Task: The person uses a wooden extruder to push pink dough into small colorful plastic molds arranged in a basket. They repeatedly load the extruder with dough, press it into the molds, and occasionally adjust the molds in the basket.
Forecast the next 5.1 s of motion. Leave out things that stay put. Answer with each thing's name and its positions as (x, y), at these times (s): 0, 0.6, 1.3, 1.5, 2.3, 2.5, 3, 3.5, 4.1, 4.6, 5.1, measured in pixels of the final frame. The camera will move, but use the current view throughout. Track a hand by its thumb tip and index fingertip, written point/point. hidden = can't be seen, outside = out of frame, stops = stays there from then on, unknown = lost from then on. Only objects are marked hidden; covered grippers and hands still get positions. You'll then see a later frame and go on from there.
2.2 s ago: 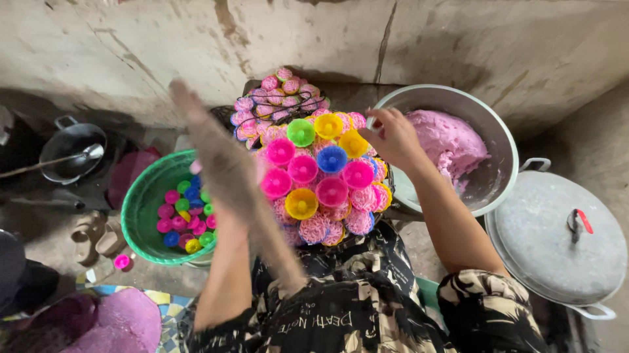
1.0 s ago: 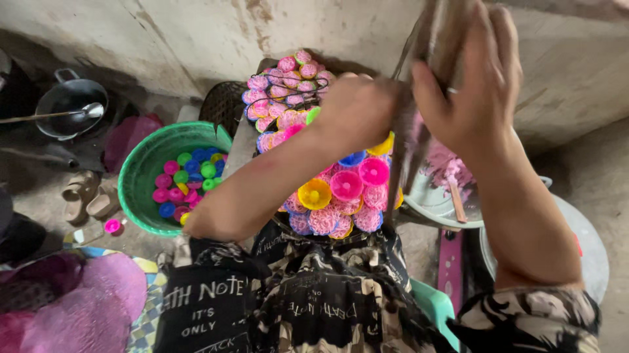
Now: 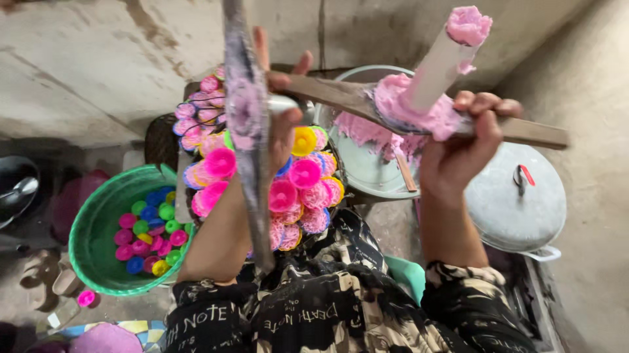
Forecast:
wooden extruder handle with metal barrel: (248, 110) (244, 110) (189, 107) (191, 105) (350, 95) (382, 98) (396, 110) (393, 102) (374, 97) (373, 101) (386, 101)
wooden extruder handle with white plunger: (413, 108) (372, 101) (320, 104) (321, 106) (366, 149) (390, 146) (375, 154) (370, 148) (366, 147) (374, 149) (361, 141)
flat wooden spatula: (405, 172) (399, 166) hidden hidden (472, 104) (479, 100) (495, 100) (537, 83) (541, 90) (503, 109) (484, 99)
left hand: (305, 115)/(296, 96) (290, 109)/(284, 90) (241, 113)/(228, 94) (242, 114)/(228, 93) (356, 111)/(351, 95) (380, 104)/(377, 90) (389, 117)/(392, 94) (387, 108)/(383, 93) (367, 98)/(366, 84) (367, 106)/(367, 92) (377, 103)/(378, 84)
right hand: (493, 114)/(498, 109) (392, 170)/(393, 168) (382, 151)/(380, 144) (369, 161)/(366, 147) (490, 119)/(481, 113) (501, 117)/(494, 102) (461, 103)/(452, 92) (515, 88)/(529, 74) (522, 103)/(536, 84) (507, 120)/(514, 103) (456, 108)/(467, 94)

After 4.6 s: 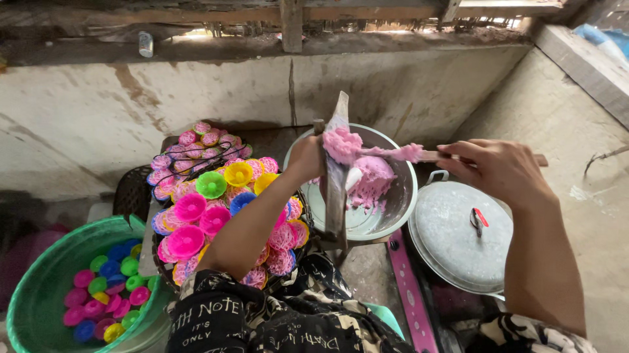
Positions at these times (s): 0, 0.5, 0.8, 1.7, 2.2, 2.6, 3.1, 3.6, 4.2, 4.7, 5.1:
wooden extruder handle with metal barrel: (336, 152) (346, 152) (324, 147) (343, 156) (336, 141) (342, 143) (352, 145) (320, 131) (177, 132) (189, 145) (186, 137)
wooden extruder handle with white plunger: (339, 194) (326, 187) (336, 192) (326, 186) (349, 185) (356, 192) (357, 194) (337, 182) (272, 190) (271, 211) (291, 151)
flat wooden spatula: (437, 156) (420, 148) (428, 142) (414, 151) (390, 160) (397, 162) (397, 157) (385, 170) (375, 175) (349, 189) (381, 194)
left hand: (330, 156)/(330, 144) (338, 153)/(338, 137) (319, 129)/(327, 128) (334, 157)/(337, 145) (330, 142)/(329, 134) (337, 141)/(336, 135) (342, 147)/(343, 135) (313, 133)/(312, 127) (208, 153)/(209, 136) (207, 164)/(215, 151) (238, 142)/(235, 125)
right hand: (441, 165)/(445, 151) (397, 155)/(405, 144) (425, 145)/(438, 134) (394, 152)/(395, 146) (396, 171)/(406, 159) (396, 168)/(406, 161) (395, 167)/(406, 163) (398, 180)/(402, 175) (380, 186)/(387, 187) (350, 199)/(356, 185) (385, 206)/(388, 196)

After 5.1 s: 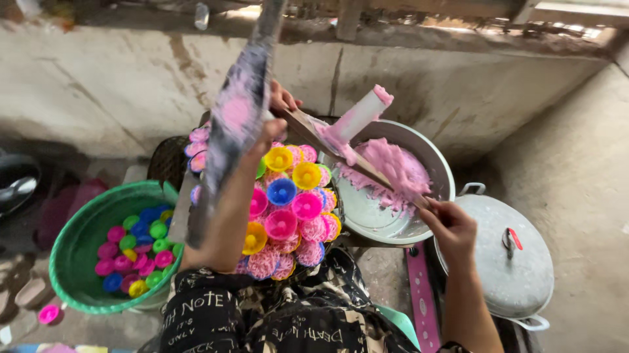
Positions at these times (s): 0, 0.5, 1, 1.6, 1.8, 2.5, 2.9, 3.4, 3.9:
wooden extruder handle with metal barrel: (236, 116) (348, 179) (319, 182) (137, 164) (158, 151) (264, 198) (260, 200) (287, 186) (307, 236)
wooden extruder handle with white plunger: (336, 143) (389, 130) (357, 116) (279, 147) (299, 180) (349, 201) (299, 186) (316, 168) (320, 187)
flat wooden spatula: (418, 199) (398, 200) (415, 194) (415, 205) hidden hidden hidden hidden hidden
left hand: (284, 128)/(284, 110) (350, 144)/(355, 129) (322, 157)/(322, 141) (214, 153)/(195, 136) (235, 161)/(223, 140) (271, 216)/(267, 179) (254, 210)/(249, 195) (290, 201)/(279, 180) (201, 173)/(197, 93)
right hand: (420, 213)/(424, 202) (399, 211)/(400, 207) (416, 204)/(422, 200) (398, 195)/(420, 172) (380, 213)/(380, 172) (326, 224)/(358, 192) (294, 248)/(293, 210) (330, 244)/(327, 191) (396, 227)/(344, 268)

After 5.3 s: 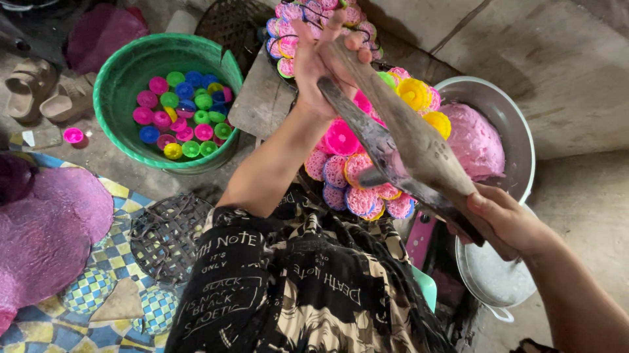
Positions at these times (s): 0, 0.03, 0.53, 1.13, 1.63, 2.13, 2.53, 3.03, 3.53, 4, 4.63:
wooden extruder handle with metal barrel: (383, 159) (380, 158) (379, 164) (382, 115) (362, 110) (366, 127) (372, 130) (398, 100) (457, 166) (454, 191) (397, 95)
wooden extruder handle with white plunger: (421, 145) (417, 146) (411, 155) (414, 99) (379, 99) (381, 120) (385, 127) (422, 98) (524, 141) (535, 259) (526, 170)
left hand: (293, 25)/(340, 15) (290, 25)/(336, 16) (288, 18)/(337, 19) outside outside outside outside (373, 123)/(396, 84) (432, 161)/(436, 149) (409, 198)/(416, 188) (433, 138)/(428, 109)
right hand: (473, 195)/(447, 206) (470, 196)/(445, 206) (458, 210)/(437, 207) (460, 138)/(434, 152) (429, 135)/(417, 155) (423, 156)/(416, 175) (428, 163)/(420, 173) (438, 165)/(418, 171) (503, 122)/(579, 81) (581, 235)/outside (479, 173)/(493, 156)

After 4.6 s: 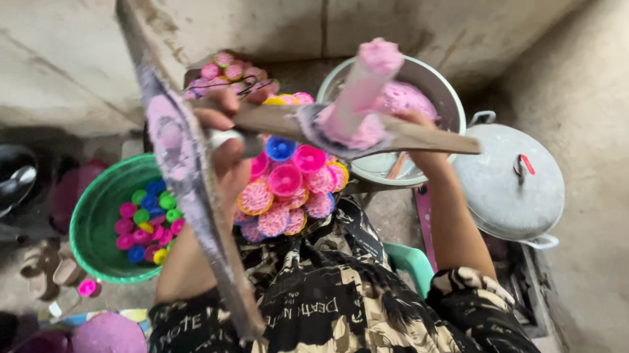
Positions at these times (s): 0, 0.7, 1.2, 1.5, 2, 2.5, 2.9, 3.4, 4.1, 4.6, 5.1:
wooden extruder handle with metal barrel: (175, 142) (169, 143) (187, 135) (192, 137) (207, 142) (359, 130) (400, 141) (383, 129) (392, 139) (358, 121) (390, 137)
wooden extruder handle with white plunger: (344, 129) (328, 140) (334, 135) (337, 139) (338, 147) (390, 169) (376, 191) (372, 190) (368, 194) (379, 188) (372, 196)
flat wooden spatula: (397, 166) (418, 152) (421, 158) (427, 151) (433, 155) (497, 127) (516, 124) (516, 152) (484, 149) (492, 124) (490, 138)
left hand: (236, 154)/(225, 133) (235, 159)/(226, 135) (246, 152)/(238, 125) (250, 158)/(244, 122) (259, 156)/(257, 129) (363, 152)/(360, 134) (395, 158)/(390, 134) (375, 146)/(369, 125) (385, 153)/(374, 141) (362, 137)/(366, 114) (385, 148)/(378, 133)
right hand: (394, 134)/(397, 113) (425, 159)/(422, 152) (426, 162)/(427, 164) (431, 152)/(432, 155) (436, 161)/(439, 160) (529, 142)/(500, 151) (546, 134)/(538, 109) (514, 145)/(500, 127) (468, 148)/(451, 138) (496, 129)/(515, 112) (511, 141)/(530, 140)

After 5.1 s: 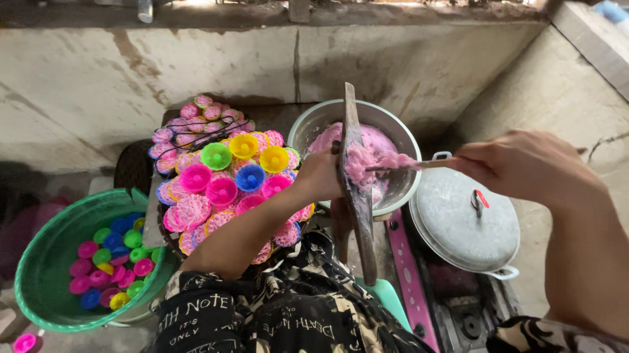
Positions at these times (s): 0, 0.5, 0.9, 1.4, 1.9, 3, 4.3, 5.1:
wooden extruder handle with metal barrel: (356, 169) (348, 172) (357, 156) (340, 151) (336, 150) (226, 132) (232, 198) (87, 251)
wooden extruder handle with white plunger: (341, 224) (337, 226) (353, 205) (357, 212) (352, 216) (331, 199) (235, 174) (116, 299)
flat wooden spatula: (432, 164) (422, 184) (384, 158) (397, 175) (394, 176) hidden hidden (336, 191)
left hand: (352, 179)/(345, 166) (343, 180)/(338, 169) (351, 161)/(348, 142) (337, 160)/(334, 150) (333, 158)/(331, 147) (272, 162)/(271, 137) (245, 217)/(242, 195) (155, 311)/(159, 266)
right hand: (452, 168)/(468, 169) (412, 185)/(402, 171) (403, 180)/(408, 166) (401, 185)/(408, 177) (398, 188)/(404, 177) (357, 185)/(339, 171) (264, 247)/(249, 162) (289, 226)/(285, 220)

